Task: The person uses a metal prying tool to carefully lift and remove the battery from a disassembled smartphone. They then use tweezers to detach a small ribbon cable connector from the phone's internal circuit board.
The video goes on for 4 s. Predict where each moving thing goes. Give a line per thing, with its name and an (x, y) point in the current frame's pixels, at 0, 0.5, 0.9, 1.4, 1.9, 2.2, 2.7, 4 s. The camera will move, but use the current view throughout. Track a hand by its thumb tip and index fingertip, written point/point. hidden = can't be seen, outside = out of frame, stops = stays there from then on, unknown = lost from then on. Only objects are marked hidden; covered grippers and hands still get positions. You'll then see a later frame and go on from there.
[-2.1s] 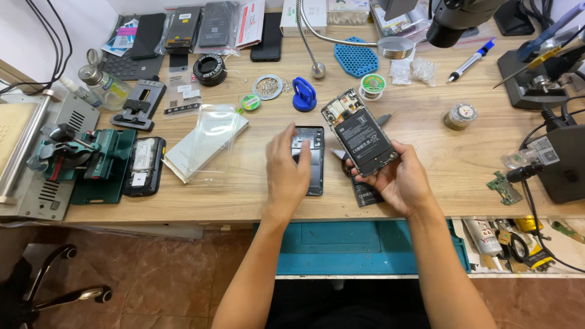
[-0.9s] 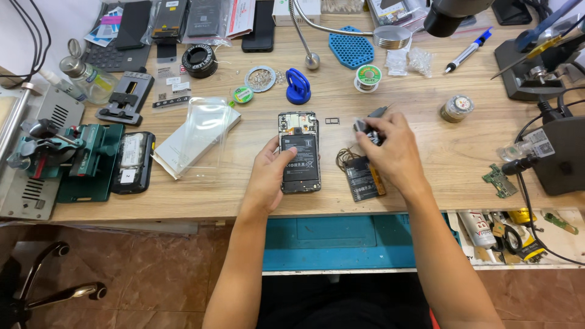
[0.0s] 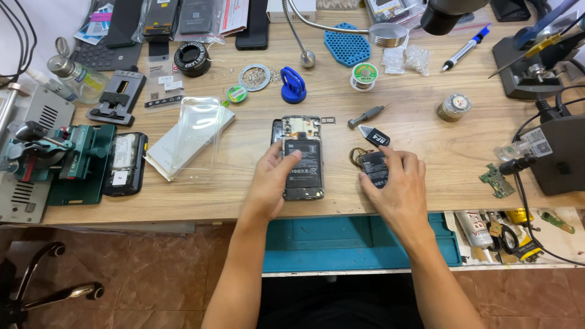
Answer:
opened smartphone with exposed battery: (303, 158) (315, 167) (319, 174) (326, 186) (329, 185) (325, 176) (312, 170) (317, 169)
spare black battery with orange strip: (375, 170) (383, 158) (362, 118) (328, 94) (333, 93) stops
gray precision screwdriver: (366, 116) (366, 116) (366, 116) (366, 116) (366, 116) (366, 116) (366, 116) (348, 109)
small black SIM tray: (327, 120) (327, 120) (327, 120) (326, 120) (295, 127) hidden hidden hidden
left hand: (301, 157)/(296, 141) (314, 167)/(308, 151) (318, 176)/(312, 158) (326, 188)/(320, 168) (328, 185)/(320, 167) (326, 176)/(314, 158) (323, 168)/(297, 144) (333, 186)/(310, 164)
right hand: (364, 181)/(383, 153) (376, 168)/(379, 151) (358, 136)/(354, 113) (331, 125)/(331, 117) (293, 130)/(293, 129) (351, 155)/(353, 141) (351, 168)/(351, 158) (349, 109)/(341, 89)

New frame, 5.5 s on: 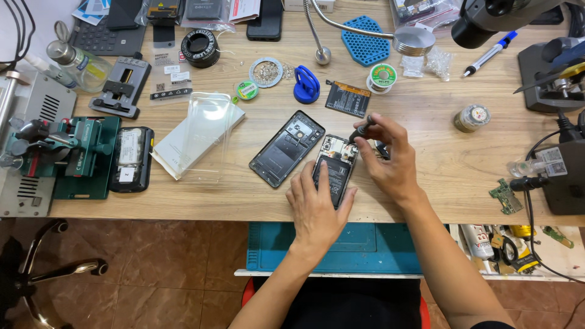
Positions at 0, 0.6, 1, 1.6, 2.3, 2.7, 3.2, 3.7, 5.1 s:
gray precision screwdriver: (361, 130) (369, 141) (368, 141) (363, 145) (366, 147) (359, 148) (362, 151) (388, 147) (410, 148)
left hand: (355, 192)/(327, 170) (346, 192)/(334, 172) (347, 192)/(334, 172) (346, 193)/(334, 172) (346, 193)/(334, 173) (345, 195)/(333, 174) (345, 195)/(333, 174) (344, 191)/(332, 170) (288, 158)/(286, 156)
right hand: (360, 144)/(377, 117) (367, 155)/(384, 129) (366, 156)/(380, 132) (357, 159)/(363, 141) (356, 150)/(368, 145) (360, 162)/(363, 145) (364, 167)/(352, 139) (378, 156)/(384, 134) (400, 148)/(416, 138)

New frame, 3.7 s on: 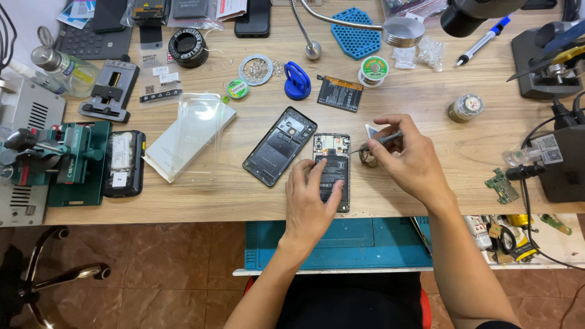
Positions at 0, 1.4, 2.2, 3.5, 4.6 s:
gray precision screwdriver: (382, 141) (404, 141) (382, 139) (366, 127) (364, 125)
left hand: (339, 187)/(326, 166) (282, 156)/(280, 154) (335, 176)/(336, 170) (332, 175)/(332, 171) (335, 161)/(333, 155)
right hand: (372, 150)/(378, 128) (394, 141)/(411, 130) (374, 141)/(379, 139) (344, 160)/(354, 159) (346, 162)/(355, 158)

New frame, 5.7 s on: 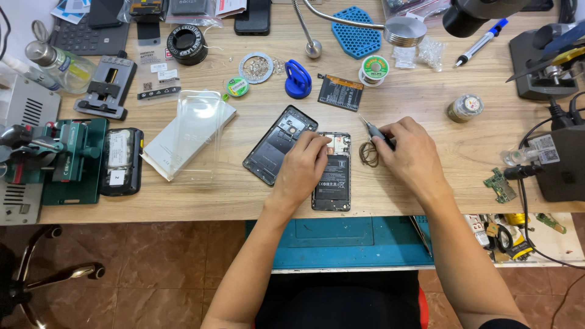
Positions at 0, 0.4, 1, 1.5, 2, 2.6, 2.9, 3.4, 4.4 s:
gray precision screwdriver: (378, 133) (367, 137) (360, 143) (338, 144) (339, 145) (343, 140) (348, 143) (369, 143) (383, 137)
left hand: (326, 152)/(332, 145) (327, 156)/(332, 143) (326, 157)/(330, 143) (326, 156)/(328, 143) (327, 155)/(331, 144) (328, 154)/(331, 149) (327, 156)/(332, 150) (336, 162)/(333, 152) (306, 149)/(304, 147)
right hand: (377, 144)/(383, 138) (367, 144)/(368, 136) (355, 152)/(360, 144) (342, 152)/(341, 145) (344, 156)/(334, 137) (337, 157)/(339, 134) (346, 156)/(347, 139) (364, 155)/(365, 144) (381, 143)/(383, 135)

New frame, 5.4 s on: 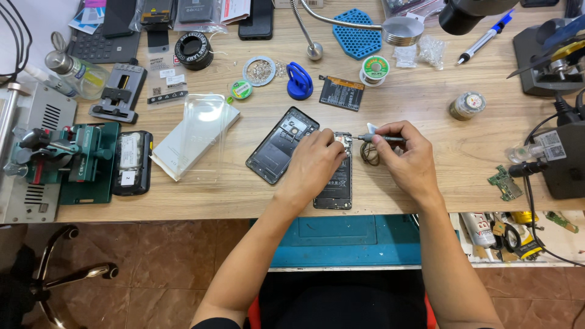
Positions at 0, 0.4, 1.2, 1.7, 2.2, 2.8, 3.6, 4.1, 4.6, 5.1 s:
gray precision screwdriver: (381, 138) (383, 138) (392, 137) (390, 135) (376, 130) (374, 131) (374, 130) (370, 125) (362, 112) (362, 112)
small silver metal bracket: (346, 154) hidden hidden hidden (288, 148) stops
left hand: (344, 158)/(339, 157) (346, 157)/(340, 157) (347, 155)/(344, 155) (293, 147)/(294, 144) (348, 160)/(348, 158) (348, 157)/(347, 156) (350, 158)/(348, 158) (350, 157)/(351, 153) (345, 188)/(315, 160) (351, 194)/(315, 160)
right hand: (375, 143)/(377, 136) (378, 142)/(382, 135) (389, 139)/(393, 134) (385, 138)/(388, 132) (371, 135)/(374, 129) (371, 137)/(372, 130) (371, 136)/(373, 130) (367, 132)/(368, 123) (354, 160)/(355, 152) (349, 162)/(351, 155)

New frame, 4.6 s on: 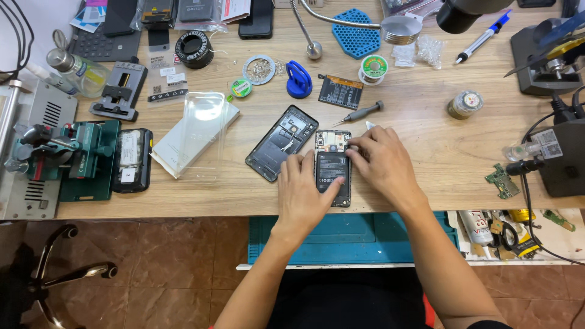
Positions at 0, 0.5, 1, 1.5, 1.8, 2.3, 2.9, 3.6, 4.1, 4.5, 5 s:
opened smartphone with exposed battery: (333, 168) (333, 168) (334, 168) (333, 158) (314, 156) (313, 147) (308, 143) (309, 143) (310, 144) stops
metal prying blade with black grip: (372, 128) (372, 128) (372, 128) (372, 128) (372, 128) (379, 123) (352, 158) stops
left hand: (342, 185)/(313, 157) (348, 190)/(313, 157) (330, 189)/(316, 166) (323, 179)/(313, 158) (316, 161)/(319, 148) (316, 153)/(316, 137) (314, 152)/(313, 134) (314, 149)/(316, 132) (312, 152)/(312, 132) (315, 153)/(315, 134) (285, 143)/(324, 133)
right hand: (352, 157)/(353, 149) (347, 160)/(348, 152) (338, 196)/(354, 172) (340, 189)/(355, 164) (371, 150)/(366, 146) (381, 132)/(389, 126) (344, 160)/(344, 156) (340, 156)/(341, 157) (348, 159)/(345, 159) (342, 159)/(342, 158) (342, 160)/(342, 159)

